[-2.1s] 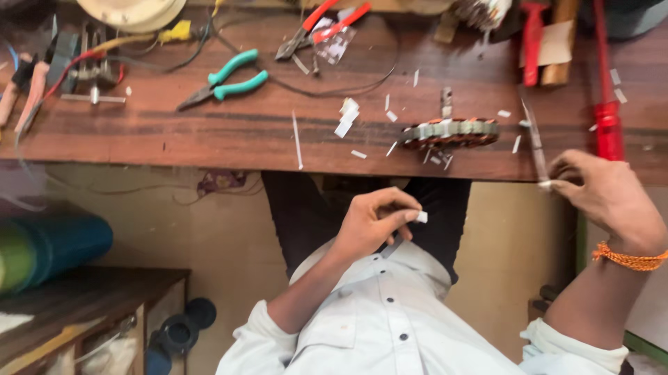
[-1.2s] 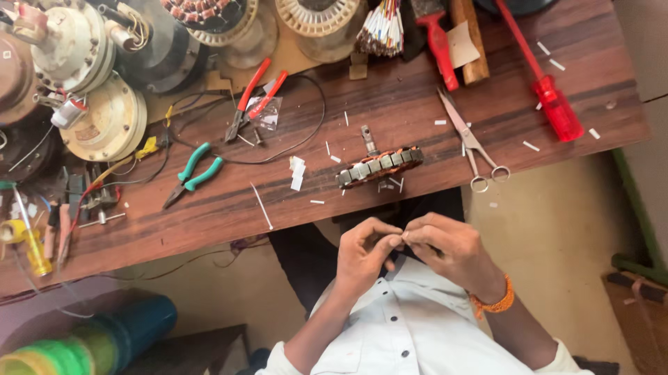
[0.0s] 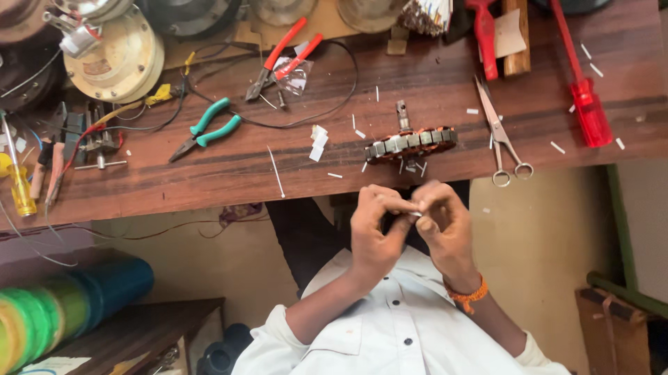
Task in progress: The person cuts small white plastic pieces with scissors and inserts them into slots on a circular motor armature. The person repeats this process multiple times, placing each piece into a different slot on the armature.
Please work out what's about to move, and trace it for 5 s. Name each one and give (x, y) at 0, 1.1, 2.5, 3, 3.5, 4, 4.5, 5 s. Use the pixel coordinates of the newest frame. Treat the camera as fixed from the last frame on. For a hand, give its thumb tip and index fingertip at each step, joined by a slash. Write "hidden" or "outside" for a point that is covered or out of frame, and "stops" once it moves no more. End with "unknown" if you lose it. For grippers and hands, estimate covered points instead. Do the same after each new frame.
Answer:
small white plastic piece: (416, 214) hidden hidden (416, 235) (439, 206) (465, 174) (442, 149) (439, 149)
left hand: (414, 214)/(412, 208) (412, 212)/(412, 211) (405, 215)/(403, 209) (415, 248)/(413, 231) (410, 245)/(398, 241) (417, 191)/(410, 159) (429, 160)/(423, 124) (433, 158)/(430, 127)
right hand: (420, 223)/(421, 208) (418, 215)/(424, 211) (419, 212)/(422, 199) (426, 228)/(425, 223) (416, 237)/(414, 239) (467, 168)/(472, 164) (453, 146)/(448, 143) (448, 149)/(451, 145)

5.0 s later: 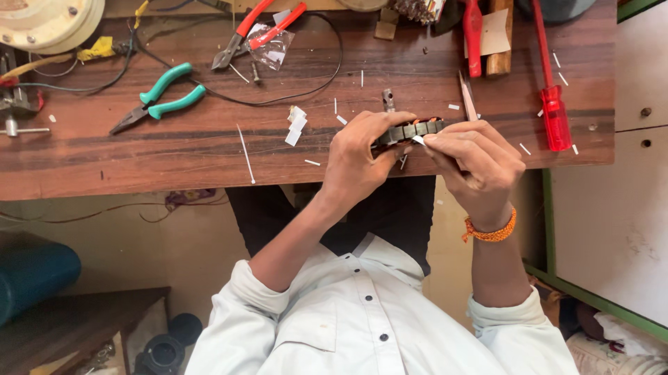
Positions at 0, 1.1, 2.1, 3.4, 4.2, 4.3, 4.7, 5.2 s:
circular motor armature with copper windings and shaft: (401, 132) (402, 131) (403, 131) (404, 129) (405, 166) stops
small white plastic piece: (419, 140) (423, 138) (422, 138) (419, 135) (417, 180) (420, 180) (415, 182) (414, 177)
left hand: (409, 148)/(410, 116) (409, 144)/(414, 113) (414, 142)/(415, 115) (414, 140)/(419, 108) (417, 188)/(406, 147) (419, 186)/(406, 149) (415, 186)/(401, 151) (417, 179)/(400, 152)
right hand: (426, 140)/(431, 136) (437, 146)/(433, 139) (436, 145)/(429, 135) (421, 139)/(423, 130) (412, 188)/(423, 150) (415, 187)/(426, 147) (410, 188)/(421, 151) (410, 180)/(421, 153)

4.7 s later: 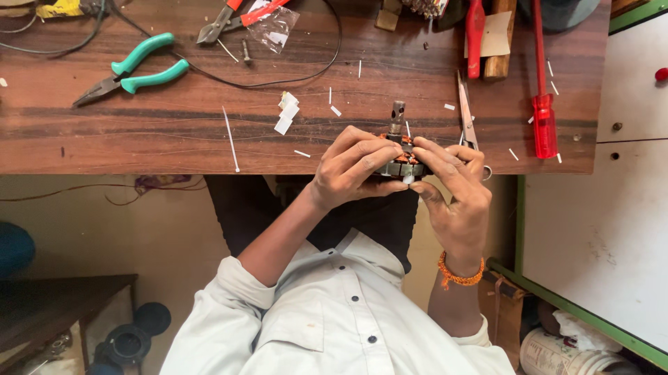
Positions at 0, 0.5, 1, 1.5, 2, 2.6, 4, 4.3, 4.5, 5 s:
circular motor armature with copper windings and shaft: (399, 165) (398, 163) (396, 164) (395, 168) (397, 158) (403, 146) (370, 127) (369, 127) (367, 127) (369, 134)
left hand: (407, 183)/(396, 147) (410, 176)/(395, 148) (403, 181)/(391, 150) (405, 185)/(385, 160) (396, 177)/(401, 154) (399, 167)/(417, 124) (369, 146)/(380, 105) (372, 144)/(383, 105) (371, 146)/(381, 103) (367, 150)/(383, 112)
right hand: (403, 185)/(417, 148) (404, 177)/(416, 150) (400, 182)/(421, 146) (402, 182)/(407, 159) (395, 180)/(416, 133) (407, 158)/(426, 120) (371, 157)/(400, 126) (369, 159)/(385, 136) (386, 146)/(389, 140) (398, 139)/(391, 141)

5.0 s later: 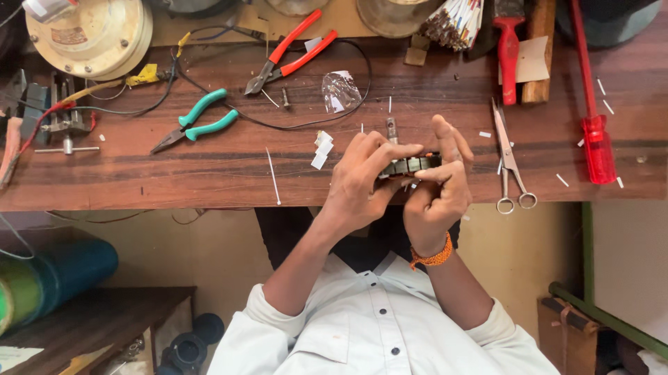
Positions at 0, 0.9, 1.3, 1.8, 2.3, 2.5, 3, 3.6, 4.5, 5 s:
steel scissors: (507, 158) (507, 158) (507, 158) (507, 158) (507, 158) (507, 158) (509, 160) (520, 167) (415, 265) (417, 270)
circular motor armature with copper windings and shaft: (403, 166) (395, 138) (403, 140) stops
small white plastic piece: (319, 160) (319, 160) (319, 160) (319, 158) (307, 170) (312, 192) (349, 246) (364, 230) (411, 230) (409, 227)
left hand: (402, 180)/(416, 145) (408, 153)/(392, 77) (393, 160)/(376, 80) (314, 160)/(311, 137) (316, 205)/(302, 176) (313, 208)/(308, 198) (344, 250)/(335, 245) (363, 231)/(365, 213) (407, 222)/(410, 217) (403, 219)/(405, 213)
right hand: (434, 168)/(426, 171) (433, 150)/(434, 129) (426, 144)/(451, 110) (435, 163)/(466, 112) (548, 179)/(551, 170) (564, 194)/(562, 183) (509, 199)/(520, 190) (512, 214)/(545, 178) (410, 336)/(385, 283) (421, 340)/(389, 281)

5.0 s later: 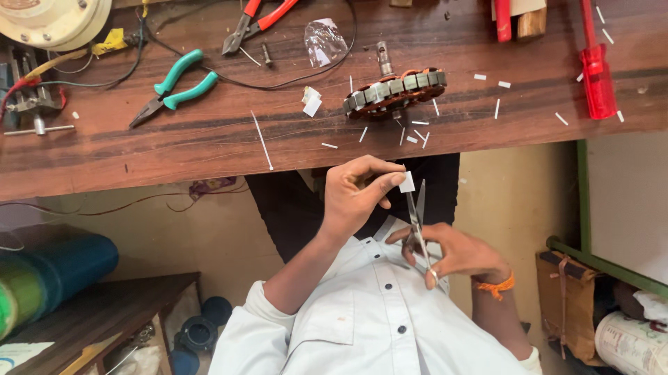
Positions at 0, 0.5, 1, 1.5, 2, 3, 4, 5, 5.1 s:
steel scissors: (416, 226) (417, 220) (418, 215) (417, 217) (510, 162) (494, 193) (409, 211) stops
small white plastic piece: (406, 182) (404, 186) (398, 179) (396, 183) (403, 190) hidden (394, 173) stops
left hand: (399, 176)/(401, 170) (398, 180)/(398, 175) (391, 172)/(392, 167) (391, 174)/(391, 172) (393, 195)/(403, 158) (415, 209)/(414, 203) (389, 167)/(391, 159) stops
right hand: (425, 294)/(389, 243) (429, 294)/(395, 248) (431, 282)/(415, 254) (428, 278)/(418, 259) (436, 202)/(436, 175) (418, 208)/(426, 194) (412, 277)/(390, 232) (419, 274)/(400, 236) (417, 269)/(404, 238)

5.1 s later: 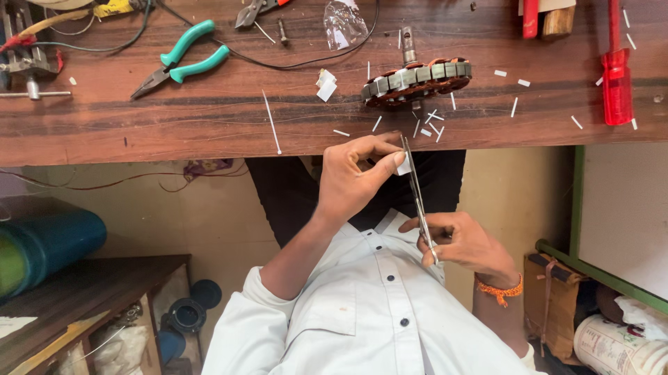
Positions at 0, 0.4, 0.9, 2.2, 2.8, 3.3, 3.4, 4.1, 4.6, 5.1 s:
steel scissors: (419, 201) (424, 204) (437, 191) (421, 205) (554, 101) stops
small white plastic piece: (403, 165) (406, 162) (396, 139) (403, 154) (408, 170) (405, 172) hidden hidden hidden (434, 154)
left hand: (399, 158)/(399, 151) (400, 153)/(402, 151) (390, 146)/(387, 130) (396, 149)/(400, 144) (398, 167)/(405, 161) (397, 172)/(398, 170) (398, 171)/(400, 168) (401, 163)/(400, 161) (399, 158)/(396, 148) (423, 167)/(424, 157)
right hand: (418, 265)/(405, 233) (424, 260)/(416, 244) (419, 258)/(410, 224) (421, 265)/(418, 248) (551, 141)/(553, 125) (411, 174)/(413, 163) (413, 173)/(413, 165) (414, 161)/(417, 154) (411, 141)/(411, 136) (437, 146)/(444, 140)

